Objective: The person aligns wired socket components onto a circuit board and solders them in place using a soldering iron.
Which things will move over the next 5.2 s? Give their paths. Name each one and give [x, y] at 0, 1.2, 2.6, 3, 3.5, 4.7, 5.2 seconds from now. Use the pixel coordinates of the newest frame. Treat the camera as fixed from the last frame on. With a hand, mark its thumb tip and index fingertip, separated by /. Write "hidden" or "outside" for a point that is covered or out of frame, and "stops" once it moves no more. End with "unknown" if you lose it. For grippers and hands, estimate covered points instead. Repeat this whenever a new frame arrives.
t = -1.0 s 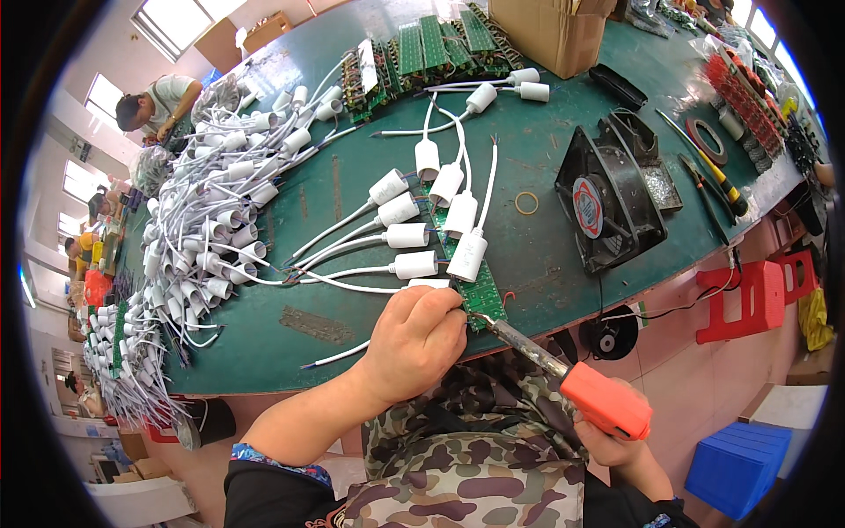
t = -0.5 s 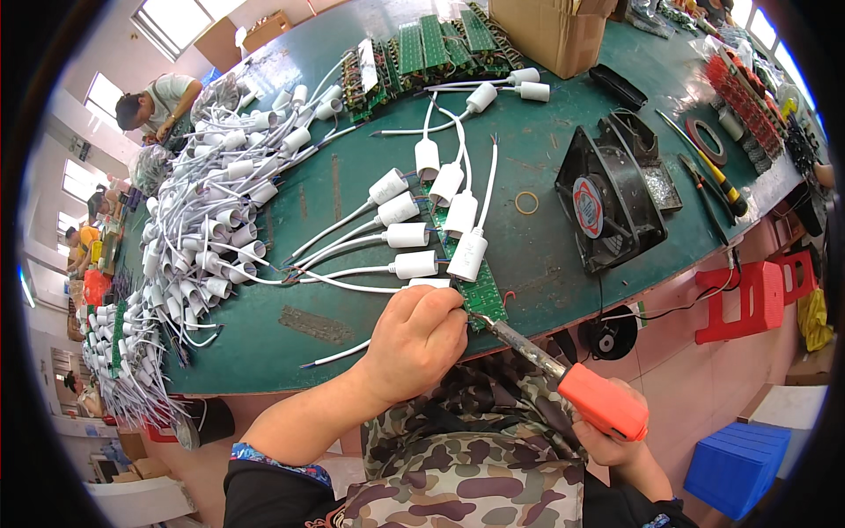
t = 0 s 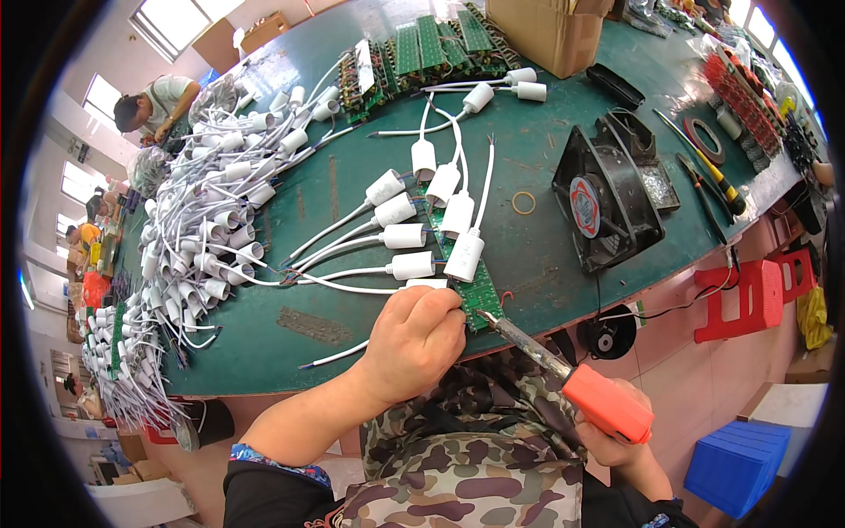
orange soldering gun: [597, 395] [587, 404] [623, 387] [621, 386] [604, 402] [588, 407] [586, 407]
right hand: [570, 428]/[590, 387] [564, 425]/[583, 391] [595, 435]/[597, 389] [591, 434]/[597, 386] [579, 427]/[588, 398] [564, 431]/[592, 389] [564, 430]/[589, 388]

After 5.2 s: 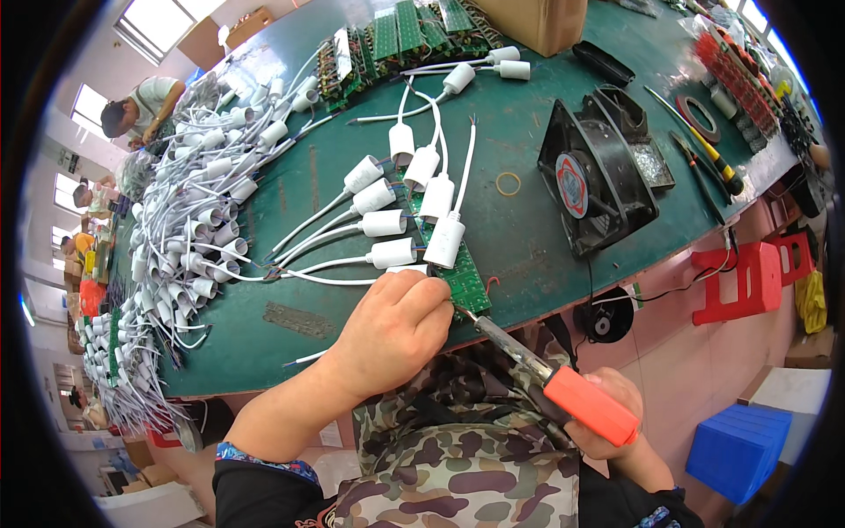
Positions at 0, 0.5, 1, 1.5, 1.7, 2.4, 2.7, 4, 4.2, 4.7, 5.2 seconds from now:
orange soldering gun: [580, 397] [576, 397] [593, 395] [626, 374] [630, 372] [650, 343] [656, 339] [651, 333] [655, 337] [678, 340] [676, 339]
green circuit board with white sockets: [441, 242] [441, 242] [441, 242] [441, 242] [441, 242] [443, 241] [441, 237] [415, 199] [416, 200] [425, 212] [428, 207]
white wired socket: [407, 272] [404, 271] [404, 272] [408, 272] [408, 272] [414, 271] [411, 266] [398, 258] [397, 259] stops
left hand: [432, 323]/[443, 311] [430, 322]/[443, 311] [430, 321]/[442, 312] [432, 321]/[443, 311] [435, 321]/[443, 311] [459, 328]/[466, 299] [454, 321]/[460, 296] [375, 284]/[376, 260] [368, 272]/[369, 251] [394, 207]/[441, 185] [393, 206]/[430, 164]
right hand: [558, 420]/[582, 377] [555, 422]/[581, 379] [572, 420]/[584, 392] [601, 427]/[596, 377] [610, 423]/[609, 363] [649, 394]/[637, 336] [659, 388]/[638, 333] [667, 375]/[619, 347] [663, 384]/[632, 337] [681, 396]/[665, 330] [683, 392]/[658, 333]

